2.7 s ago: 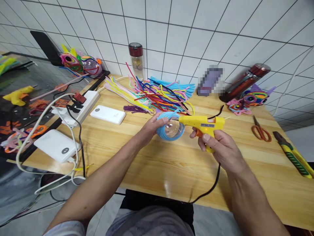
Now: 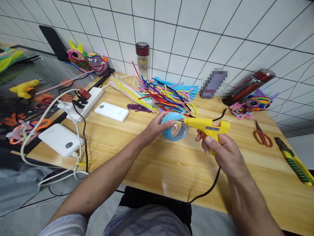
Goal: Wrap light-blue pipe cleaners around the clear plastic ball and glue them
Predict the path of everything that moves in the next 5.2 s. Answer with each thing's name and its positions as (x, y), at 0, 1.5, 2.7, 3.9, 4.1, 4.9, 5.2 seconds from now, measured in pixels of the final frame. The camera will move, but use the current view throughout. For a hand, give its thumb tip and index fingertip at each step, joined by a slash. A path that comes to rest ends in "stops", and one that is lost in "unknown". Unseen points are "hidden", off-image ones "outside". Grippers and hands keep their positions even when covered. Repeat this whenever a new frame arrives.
clear plastic ball wrapped in light-blue pipe cleaners: (175, 127) (175, 126) (174, 126) (173, 124) (168, 118) (176, 125) (176, 126)
yellow hot glue gun: (209, 128) (208, 128) (210, 127) (215, 125) (220, 121) (195, 147) (195, 147)
left hand: (177, 120)/(175, 116) (177, 120)/(174, 115) (177, 121)/(174, 115) (176, 121)/(171, 113) (169, 114)/(163, 107) (180, 125)/(172, 113) (179, 125)/(173, 114)
right hand: (204, 135)/(202, 140) (204, 135)/(199, 137) (205, 134)/(201, 137) (210, 132)/(204, 134) (217, 126)/(215, 132) (200, 126)/(196, 117) (189, 121)/(182, 116)

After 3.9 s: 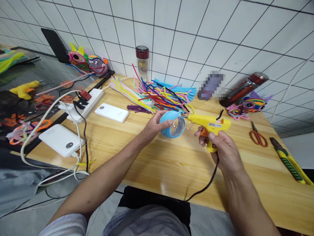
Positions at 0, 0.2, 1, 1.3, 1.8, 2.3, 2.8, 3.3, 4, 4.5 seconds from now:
clear plastic ball wrapped in light-blue pipe cleaners: (172, 125) (167, 118) (174, 125) (175, 126) (174, 126) (174, 127) (175, 129) stops
yellow hot glue gun: (211, 125) (216, 122) (192, 146) stops
left hand: (175, 121)/(170, 114) (168, 114)/(162, 108) (178, 125)/(171, 114) (178, 126)/(172, 115) (178, 125)/(172, 114) (180, 129)/(172, 114) (178, 128)/(173, 116) (180, 136)/(176, 114) stops
right hand: (207, 132)/(202, 134) (214, 126)/(212, 132) (197, 126)/(194, 118) (188, 122)/(180, 116) (186, 122)/(181, 119) (184, 121)/(184, 123) (185, 122)/(184, 125) (186, 122)/(186, 125) stops

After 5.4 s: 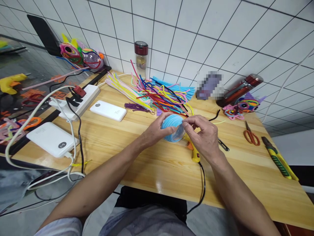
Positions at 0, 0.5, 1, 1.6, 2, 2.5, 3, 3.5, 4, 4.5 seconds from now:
right hand: (185, 123)/(183, 126) (183, 124)/(181, 124) (183, 123)/(181, 123) (186, 123)/(182, 122) (187, 122)/(186, 117) (187, 123)/(183, 121) (187, 123)/(183, 119) (187, 123)/(183, 119) (184, 123)/(182, 121) (185, 122)/(183, 122)

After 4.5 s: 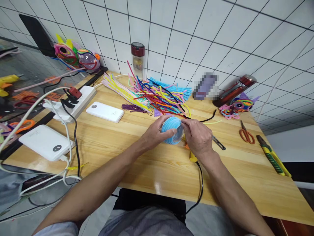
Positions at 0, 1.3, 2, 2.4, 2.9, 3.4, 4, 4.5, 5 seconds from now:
left hand: (178, 130)/(174, 119) (175, 127)/(174, 119) (176, 129)/(173, 119) (172, 123)/(170, 117) (173, 128)/(171, 117) stops
right hand: (182, 123)/(180, 122) (182, 124)/(179, 124) (182, 125)/(179, 123) (170, 135)/(173, 118) (173, 134)/(174, 119) (172, 136)/(174, 121) (171, 136)/(174, 121) (171, 136)/(173, 124) (171, 137)/(172, 125)

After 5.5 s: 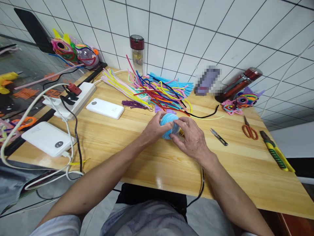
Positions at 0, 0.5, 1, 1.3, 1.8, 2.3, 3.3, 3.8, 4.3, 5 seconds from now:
right hand: (172, 133)/(172, 122) (171, 133)/(171, 122) (171, 133)/(170, 123) (170, 134)/(170, 123) (171, 133)/(170, 123) (171, 134)/(171, 123) (170, 134)/(171, 121) (169, 134)/(177, 116) (170, 133)/(176, 115) (170, 134)/(174, 116)

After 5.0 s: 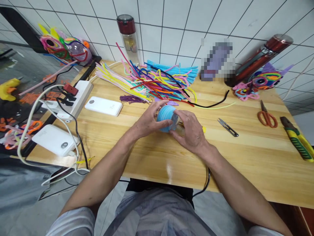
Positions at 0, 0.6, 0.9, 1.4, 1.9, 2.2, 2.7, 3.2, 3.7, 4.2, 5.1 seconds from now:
left hand: (173, 122)/(170, 103) (173, 122)/(173, 107) (171, 125)/(173, 105) (171, 125)/(173, 106) (170, 117)/(171, 107) (169, 114)/(170, 107) (173, 118)/(170, 109) (175, 124)/(173, 109) (171, 126)/(171, 109) (174, 124)/(171, 104) (171, 113)/(171, 102)
right hand: (171, 129)/(173, 110) (171, 130)/(172, 110) (170, 129)/(172, 110) (171, 129)/(172, 111) (168, 131)/(170, 111) (167, 134)/(170, 112) (169, 128)/(171, 111) (170, 128)/(170, 111) (169, 132)/(173, 110) (170, 132)/(178, 104) (170, 129)/(180, 105)

